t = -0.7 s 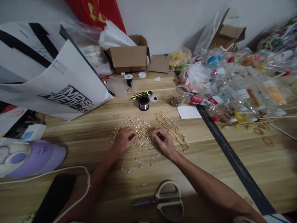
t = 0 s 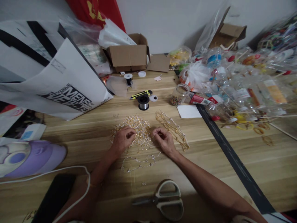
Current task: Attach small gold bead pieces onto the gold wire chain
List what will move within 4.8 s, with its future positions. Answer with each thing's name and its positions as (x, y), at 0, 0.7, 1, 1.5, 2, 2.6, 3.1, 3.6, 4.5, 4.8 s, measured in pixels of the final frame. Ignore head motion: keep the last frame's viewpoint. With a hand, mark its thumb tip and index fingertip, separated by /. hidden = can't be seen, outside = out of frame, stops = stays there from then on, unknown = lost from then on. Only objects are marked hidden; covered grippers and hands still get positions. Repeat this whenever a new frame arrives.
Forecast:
left hand: (134, 134)/(135, 136) (137, 136)/(138, 137) (136, 136)/(137, 138) (135, 135)/(136, 136) (136, 135)/(137, 135) (136, 134)/(137, 136) (136, 132)/(136, 136) (141, 136)/(142, 139) (146, 139)/(147, 143) (146, 141)/(149, 143)
right hand: (154, 134)/(153, 136) (155, 132)/(155, 134) (155, 131)/(155, 134) (154, 132)/(155, 134) (154, 132)/(155, 134) (154, 132)/(155, 134) (154, 132)/(155, 134) (153, 136)/(152, 138) (150, 140)/(149, 142) (150, 141)/(149, 142)

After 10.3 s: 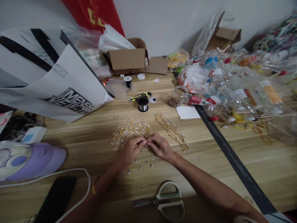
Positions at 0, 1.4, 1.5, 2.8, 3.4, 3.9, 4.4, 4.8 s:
left hand: (146, 142)/(146, 147) (137, 134)/(138, 135) (135, 134)/(137, 134) (133, 132)/(134, 133) (133, 132)/(134, 132) (134, 132)/(135, 132) (135, 135)/(136, 132) (135, 139)/(138, 137)

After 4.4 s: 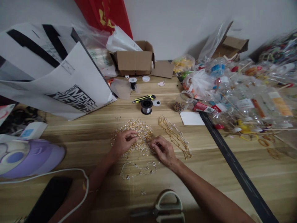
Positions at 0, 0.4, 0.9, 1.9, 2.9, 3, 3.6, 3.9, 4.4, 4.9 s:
left hand: (137, 138)/(138, 135) (137, 142)/(140, 140) (143, 140)/(143, 140) (140, 138)/(140, 140) (140, 139)/(141, 140) (141, 140)/(141, 139) (142, 140)/(142, 142) (142, 140)/(142, 142) (141, 141)/(142, 143) (144, 140)/(143, 140)

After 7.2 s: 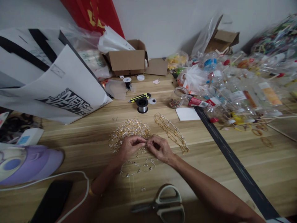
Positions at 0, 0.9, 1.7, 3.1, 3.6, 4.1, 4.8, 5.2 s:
left hand: (146, 144)/(146, 143) (145, 145)/(144, 145) (148, 146)/(149, 149) (145, 145)/(145, 147) (146, 150)/(148, 149) (142, 147)/(141, 152) (134, 139)/(134, 143) (135, 138)/(135, 142)
right hand: (148, 144)/(148, 147) (148, 145)/(147, 147) (155, 135)/(154, 138) (158, 134)/(157, 135) (150, 143)/(149, 144) (151, 137)/(150, 137) (147, 137)/(145, 137) (145, 137)/(144, 138)

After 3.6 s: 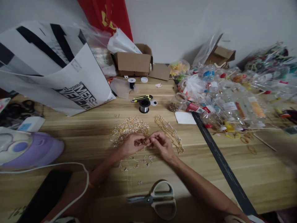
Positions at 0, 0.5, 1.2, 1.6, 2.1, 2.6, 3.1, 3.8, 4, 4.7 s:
left hand: (147, 146)/(148, 145) (144, 143)/(142, 147) (136, 135)/(135, 139) (137, 134)/(137, 138) (137, 132)/(137, 135) (140, 133)/(141, 136) (138, 134)/(137, 138) (137, 135)/(137, 139) (138, 135)/(138, 139) (139, 135)/(141, 136)
right hand: (152, 139)/(150, 140) (152, 134)/(151, 134) (147, 135)/(145, 135) (145, 135)/(144, 135) (144, 134)/(144, 135) (144, 130)/(142, 130) (146, 130)/(143, 130) (155, 156)/(154, 156) (151, 151)/(151, 151) (139, 143)/(140, 137)

